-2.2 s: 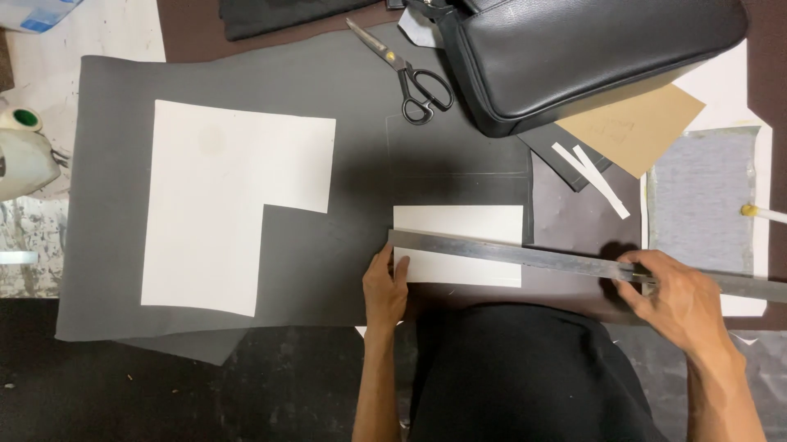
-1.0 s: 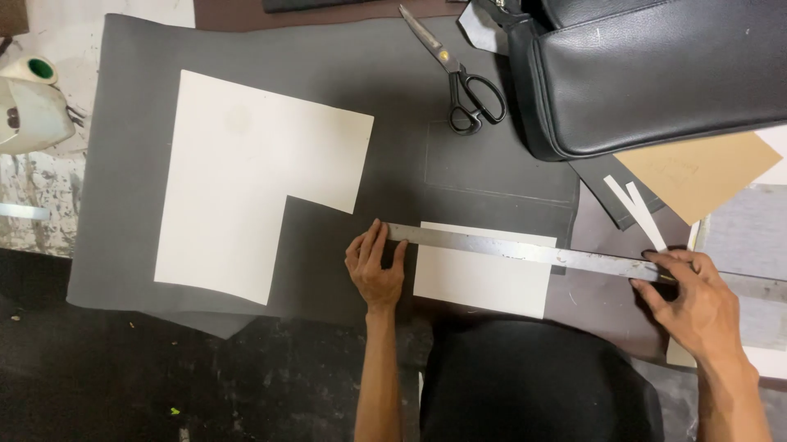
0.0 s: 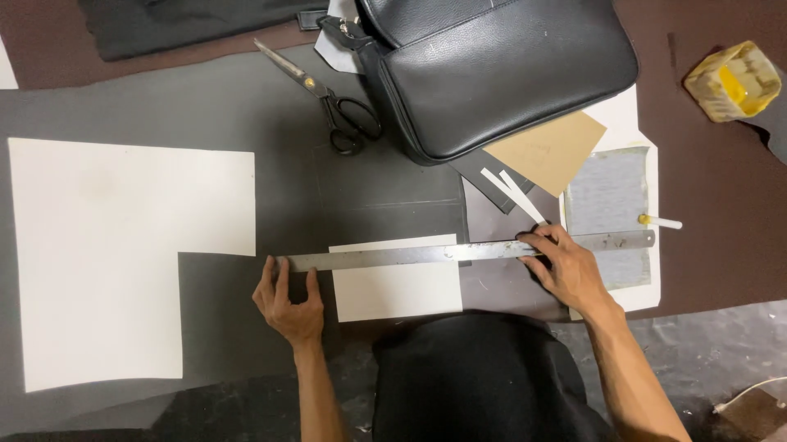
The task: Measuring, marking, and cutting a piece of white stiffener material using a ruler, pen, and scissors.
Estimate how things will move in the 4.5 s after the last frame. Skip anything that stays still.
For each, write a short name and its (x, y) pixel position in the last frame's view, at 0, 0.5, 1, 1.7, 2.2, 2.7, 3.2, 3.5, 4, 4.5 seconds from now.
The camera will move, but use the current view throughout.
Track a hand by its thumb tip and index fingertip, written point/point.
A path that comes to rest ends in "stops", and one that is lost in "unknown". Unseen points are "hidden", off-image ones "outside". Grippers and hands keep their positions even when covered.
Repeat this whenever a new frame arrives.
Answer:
long steel ruler: (467, 252) (462, 255) (430, 258) (427, 254) (430, 250) (430, 250) (430, 250) (430, 250) (444, 253) (442, 252)
white glue spreader with yellow tip: (660, 222) (660, 222) (660, 222) (660, 222) (657, 224) outside (786, 122) (786, 122) hidden hidden
left hand: (312, 268)/(287, 259) (306, 270)/(271, 261) (317, 273)/(283, 258) (325, 269)/(293, 256) (524, 263)/(537, 228) (592, 274)/(612, 235) (628, 272)/(611, 226) (554, 250)/(557, 225) (344, 284)/(317, 270) (347, 284)/(327, 272)
right hand: (522, 258)/(519, 242) (513, 260)/(510, 239) (481, 263)/(479, 240) (503, 257)/(507, 240) (664, 231)/(653, 210) outside outside (641, 205)/(662, 191) (529, 260)/(522, 236) (508, 257)/(510, 236)

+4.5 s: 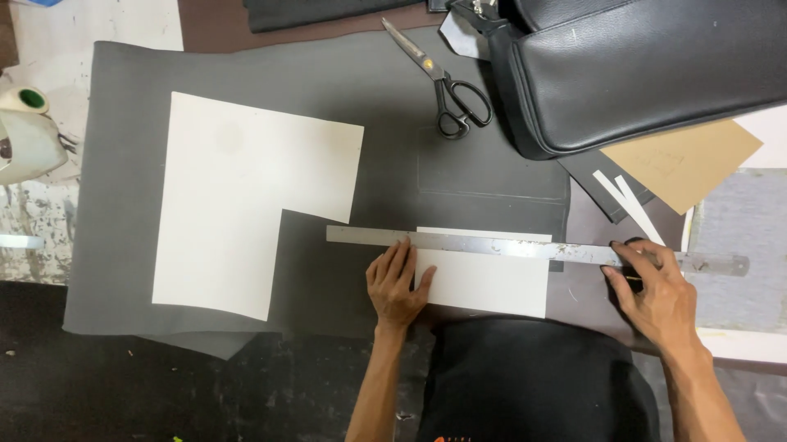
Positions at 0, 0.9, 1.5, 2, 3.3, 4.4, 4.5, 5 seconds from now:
left hand: (433, 264)/(415, 249) (410, 249)/(401, 233) stops

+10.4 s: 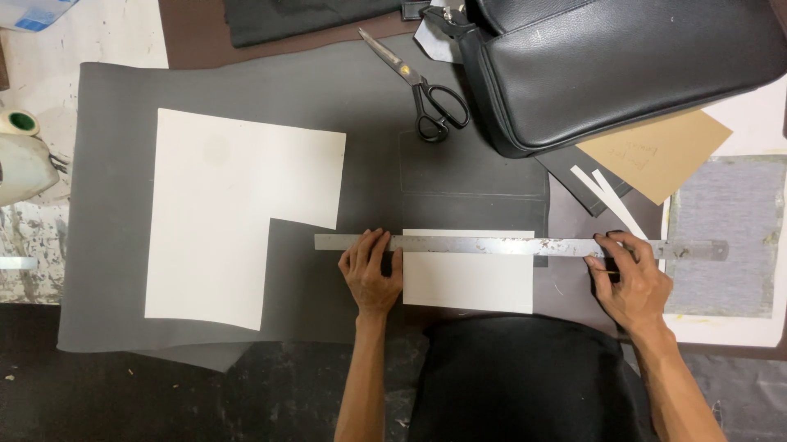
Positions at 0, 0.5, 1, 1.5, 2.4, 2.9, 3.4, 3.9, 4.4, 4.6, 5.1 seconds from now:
thin gold marking pen: (611, 271) (610, 272) (612, 272) (611, 273) (611, 272) (515, 239) (404, 228) (406, 228) (430, 226) (459, 228) (531, 227)
left hand: (397, 246)/(388, 234) (398, 246)/(389, 234) (397, 246)/(388, 234) (398, 246)/(388, 234) (487, 287)/(482, 255) (495, 302)/(482, 251) (497, 303)/(486, 255) (496, 304)/(486, 254) (495, 303)/(485, 255) (496, 302)/(486, 254) (497, 300)/(488, 247)
right hand: (595, 252)/(599, 238) (594, 252)/(599, 238) (595, 251)/(599, 238) (594, 252)/(599, 238) (594, 252)/(598, 238) (531, 226)/(510, 233) (403, 227)/(404, 227) (402, 229)/(403, 229) (427, 230)/(433, 230) (458, 231)/(463, 230) (527, 232)/(528, 234)

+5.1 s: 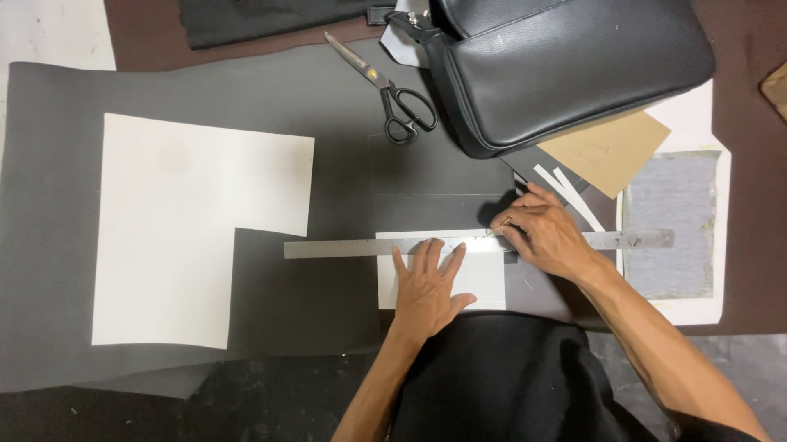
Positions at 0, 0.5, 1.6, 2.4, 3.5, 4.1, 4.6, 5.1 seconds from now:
long steel ruler: (481, 244) (485, 247) (478, 246) (474, 270) (556, 318) (552, 284) stops
white rectangular stiffener sheet: (440, 270) (440, 270) (440, 270) (440, 270) (443, 270) (442, 268) (432, 282) (401, 243)
thin gold marking pen: (502, 225) (518, 224) (424, 232) hidden hidden hidden hidden hidden
left hand: (474, 298)/(462, 247) (478, 298)/(460, 248) (475, 298)/(460, 249) (463, 290)/(446, 255) (439, 295)/(374, 262) (403, 277)/(374, 263) (345, 254)/(345, 243) (404, 272)/(385, 247)
right hand: (499, 230)/(500, 232) (512, 229)/(513, 229) (419, 238)/(424, 238) (493, 227)/(483, 226) (513, 238)/(524, 219) (490, 252)/(499, 233) (509, 274)/(509, 277) (509, 259)/(511, 251)

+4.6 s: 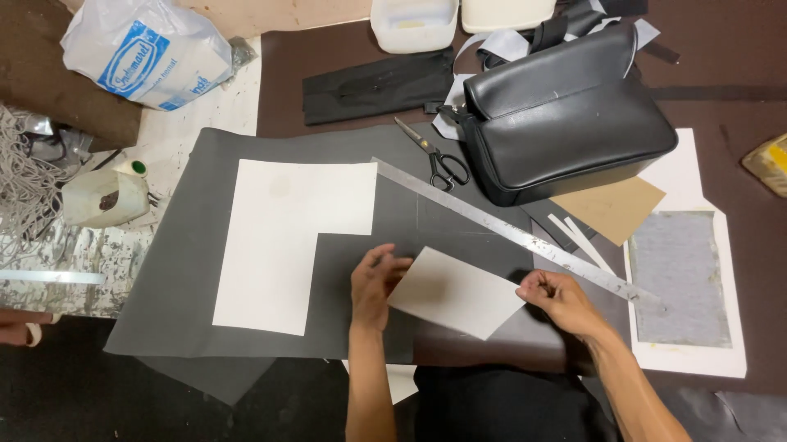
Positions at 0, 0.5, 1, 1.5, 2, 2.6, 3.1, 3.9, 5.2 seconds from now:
white rectangular stiffener sheet: (456, 292) (433, 256) (398, 238) (407, 221) (421, 216) (394, 177) (370, 137) (381, 113) (692, 109)
black-handled scissors: (433, 152) (433, 152) (433, 152) (425, 144) (416, 139) (481, 252) (491, 252) (488, 251) (638, 316)
left hand: (391, 253)/(392, 248) (433, 271)/(421, 257) (403, 247)/(380, 230) (403, 235)/(378, 210) (416, 228)/(383, 203) (392, 196)/(367, 165) (384, 165)/(340, 125) (396, 147)/(350, 99) (691, 160)/(695, 75)
right hand: (521, 292)/(522, 295) (524, 284)/(527, 280) (530, 282)/(522, 269) (452, 174)/(453, 170) (441, 192)/(443, 198) (466, 268)/(481, 278) (499, 306)/(500, 312) (487, 296)/(500, 304) (593, 342)/(583, 353)

